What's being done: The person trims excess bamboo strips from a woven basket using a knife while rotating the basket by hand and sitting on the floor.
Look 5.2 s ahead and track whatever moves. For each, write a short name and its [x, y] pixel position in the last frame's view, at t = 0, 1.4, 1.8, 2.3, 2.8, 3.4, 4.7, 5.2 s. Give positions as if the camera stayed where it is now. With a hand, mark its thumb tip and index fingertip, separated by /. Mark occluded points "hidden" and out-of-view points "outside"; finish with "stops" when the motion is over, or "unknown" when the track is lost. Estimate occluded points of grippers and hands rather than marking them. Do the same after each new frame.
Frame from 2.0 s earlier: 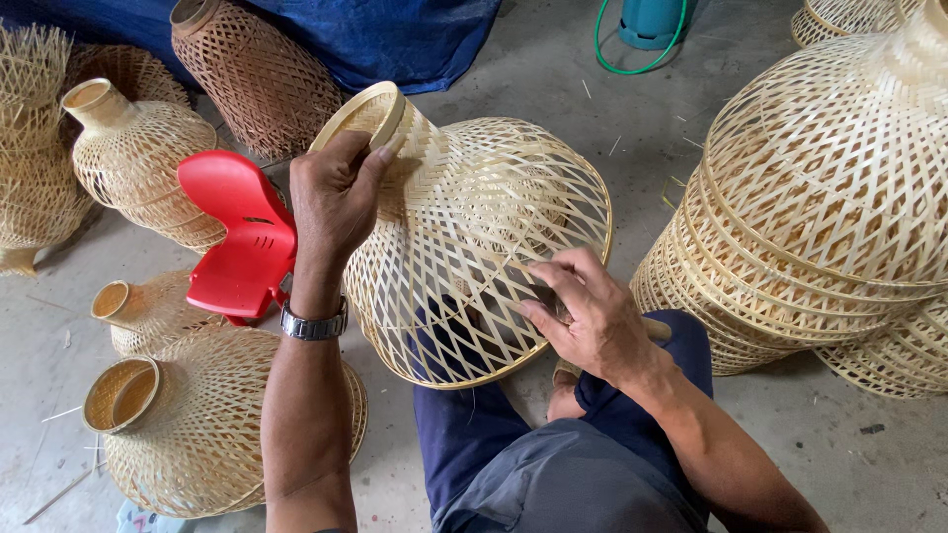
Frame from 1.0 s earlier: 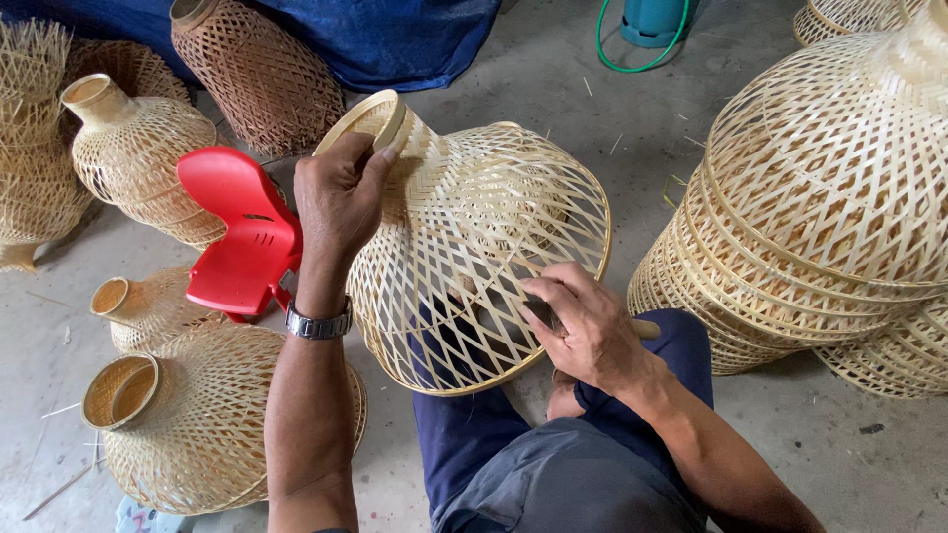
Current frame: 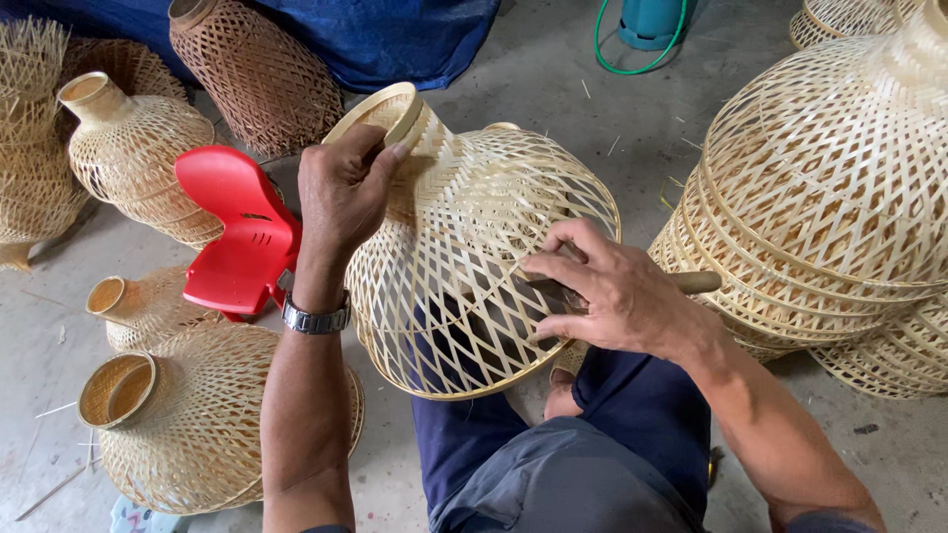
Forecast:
woven bamboo basket: [474, 252] [480, 250] [480, 254] [471, 261] [473, 266] [475, 260] [495, 254] [483, 248]
knife with wooden handle: [630, 287] [616, 286] [616, 289] [635, 283] [636, 278] [632, 281] [653, 353] [627, 304]
left hand: [401, 143]/[393, 150] [439, 146]/[429, 151] [446, 152]/[437, 151] [418, 159]/[411, 157] [428, 167]/[414, 164] [430, 170]/[419, 168] [427, 164]/[421, 160] [442, 157]/[429, 150]
right hand: [540, 333]/[530, 258] [530, 337]/[528, 273] [533, 336]/[535, 272] [567, 326]/[556, 251] [558, 341]/[550, 258] [549, 351]/[543, 274] [597, 299]/[627, 245] [538, 347]/[530, 274]

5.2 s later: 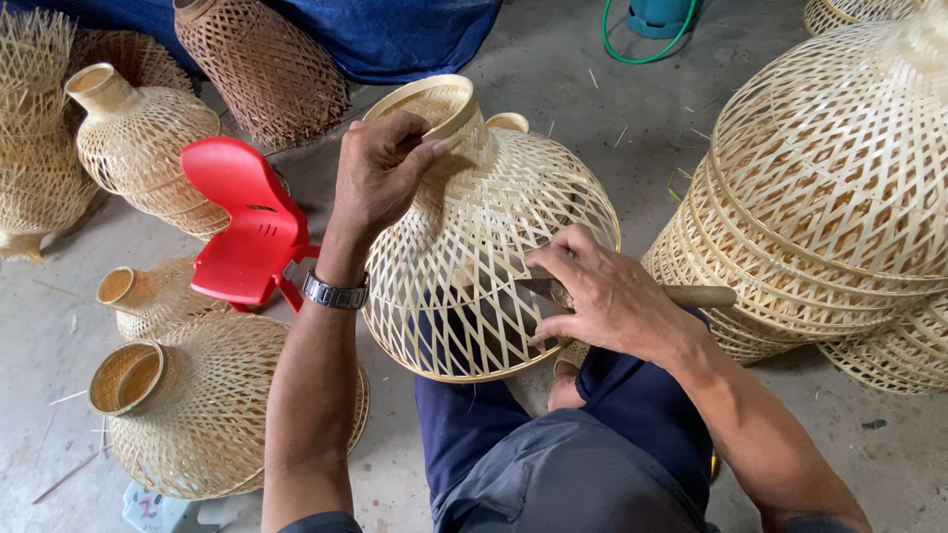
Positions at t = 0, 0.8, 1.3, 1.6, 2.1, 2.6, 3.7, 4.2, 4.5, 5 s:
woven bamboo basket: [483, 237] [479, 235] [478, 231] [476, 235] [468, 233] [468, 232] [519, 162] [538, 151] [526, 174] [525, 152]
knife with wooden handle: [628, 293] [617, 288] [632, 305] [603, 289] [588, 291] [586, 287] [643, 290] [658, 285] [641, 299] [656, 277]
left hand: [441, 144]/[427, 137] [440, 142]/[424, 143] [399, 134]/[392, 133] [425, 133]/[413, 140] [418, 134]/[406, 144] [420, 137]/[409, 144] [400, 186]/[407, 184] [414, 214]/[419, 212] [411, 203]/[418, 200] [413, 208]/[414, 200]
right hand: [538, 336]/[530, 263] [522, 332]/[525, 266] [552, 299]/[571, 244] [513, 332]/[505, 266] [501, 331]/[507, 260] [501, 328]/[499, 261] [596, 273]/[602, 250] [620, 255]/[619, 240] [603, 272]/[605, 255] [626, 235]/[627, 210]

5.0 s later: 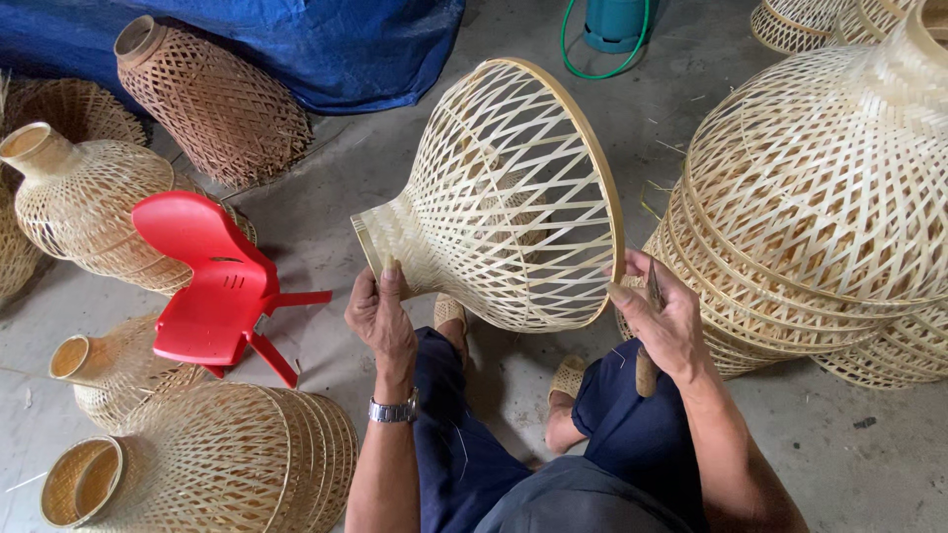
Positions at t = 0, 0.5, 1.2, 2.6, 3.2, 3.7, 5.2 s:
woven bamboo basket: [504, 204] [489, 202] [468, 186] [465, 187] [460, 189] [461, 192] [470, 193]
knife with wooden handle: [650, 329] [635, 315] [619, 417] [680, 299] [684, 305] [686, 308] [582, 277]
left hand: [389, 269]/[390, 257] [374, 256]/[382, 243] [354, 256]/[360, 243] [341, 261]/[349, 249] [336, 263]/[343, 248] [338, 264]/[345, 248] [386, 289]/[394, 281]
right hand: [616, 288]/[613, 257] [584, 281]/[588, 253] [617, 338]/[586, 336] [575, 262]/[579, 186] [572, 262]/[585, 184] [577, 258]/[590, 182] [547, 262]/[571, 199]

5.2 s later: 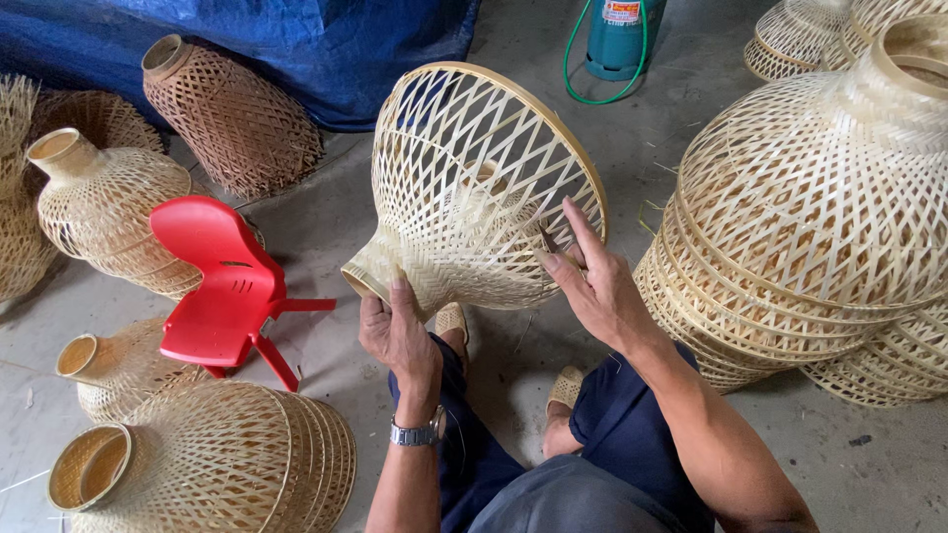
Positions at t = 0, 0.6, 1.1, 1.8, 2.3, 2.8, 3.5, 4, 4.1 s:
woven bamboo basket: [477, 192] [484, 198] [478, 192] [475, 199] [470, 214] [469, 201] [484, 206] [503, 190] [506, 171]
knife with wooden handle: [581, 274] [580, 278] [575, 262] [630, 266] [659, 268] [665, 280] [633, 312] [612, 316] [609, 315]
left hand: [395, 282]/[402, 275] [398, 286]/[404, 274] [402, 290]/[409, 282] [406, 294]/[410, 286] [372, 288]/[374, 274] [325, 201]/[331, 202] [345, 150]/[349, 143] [375, 134]/[376, 134] [376, 140]/[380, 153]
right hand: [548, 259]/[572, 200] [541, 268]/[572, 195] [540, 251]/[553, 188] [548, 236]/[549, 199] [631, 252]/[641, 255] [637, 257]/[630, 226] [610, 247]/[592, 228] [580, 279]/[582, 269] [570, 285]/[580, 267]

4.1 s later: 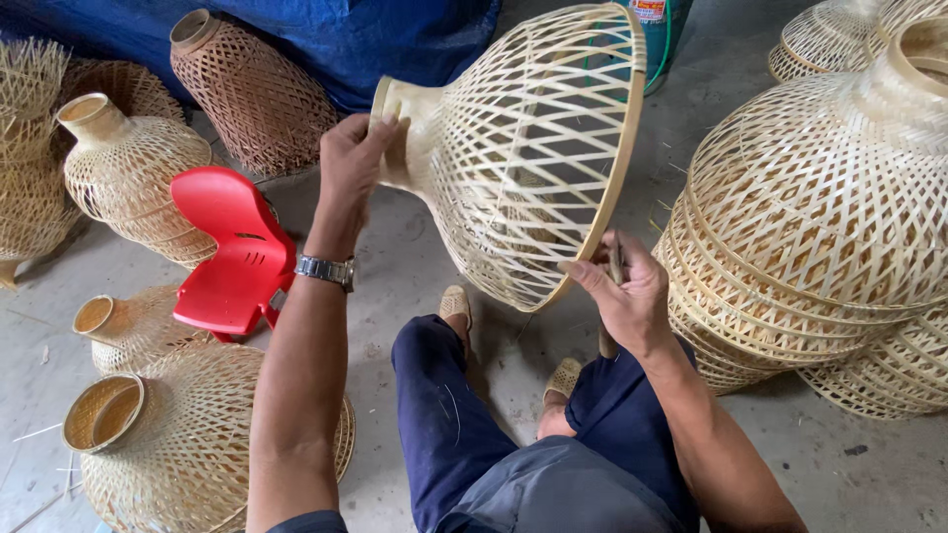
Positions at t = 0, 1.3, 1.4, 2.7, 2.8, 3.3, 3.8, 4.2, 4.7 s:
woven bamboo basket: [518, 152] [484, 184] [486, 200] [499, 239] [502, 239] [521, 248] [562, 257] [571, 270] [558, 262]
knife with wooden handle: [612, 296] [637, 406] [652, 374] [706, 360] [707, 361] [765, 283] [569, 199] [564, 201] [585, 192]
left hand: [393, 118]/[396, 131] [375, 199]/[382, 197] [397, 219]/[404, 217] [475, 260]/[484, 256] [475, 262]/[485, 259] [482, 270]/[491, 265] [494, 288]/[504, 283] [497, 292]/[507, 286] [487, 283]/[499, 276]
right hand: [576, 265]/[586, 249] [627, 332]/[608, 331] [646, 311]/[625, 309] [673, 327]/[683, 300] [673, 332]/[688, 301] [770, 266]/[767, 225] [508, 170]/[516, 97] [496, 167]/[495, 108] [521, 146]/[518, 91]

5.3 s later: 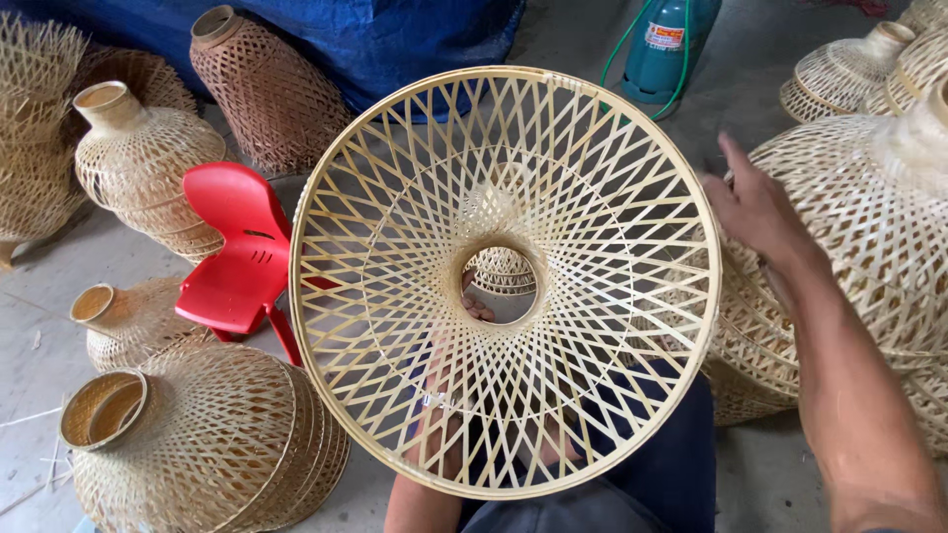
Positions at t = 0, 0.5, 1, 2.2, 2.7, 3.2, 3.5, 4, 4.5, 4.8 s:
woven bamboo basket: [504, 281] [505, 277] [510, 297] [536, 266] [534, 238] [504, 207] [492, 202] [488, 204] stops
knife with wooden handle: [763, 259] [708, 366] hidden [697, 265] [687, 277] [651, 254] [651, 252] [651, 256] [651, 264] [648, 253]
left hand: [502, 244]/[514, 236] [493, 246]/[506, 236] [479, 263]/[493, 252] [424, 286]/[439, 281] [432, 299]/[432, 285] [425, 311]/[426, 308] [425, 317]/[422, 311] [428, 320]/[419, 311] [432, 326]/[424, 325] [434, 326]/[425, 326]
right hand: [703, 176]/[724, 133] [666, 264]/[659, 271] [722, 179]/[716, 165] [643, 172]/[617, 179] [616, 251]/[607, 200] [607, 241]/[632, 172] [606, 230]/[630, 164] [604, 229]/[618, 174] [607, 233]/[617, 186] [605, 228]/[621, 173]

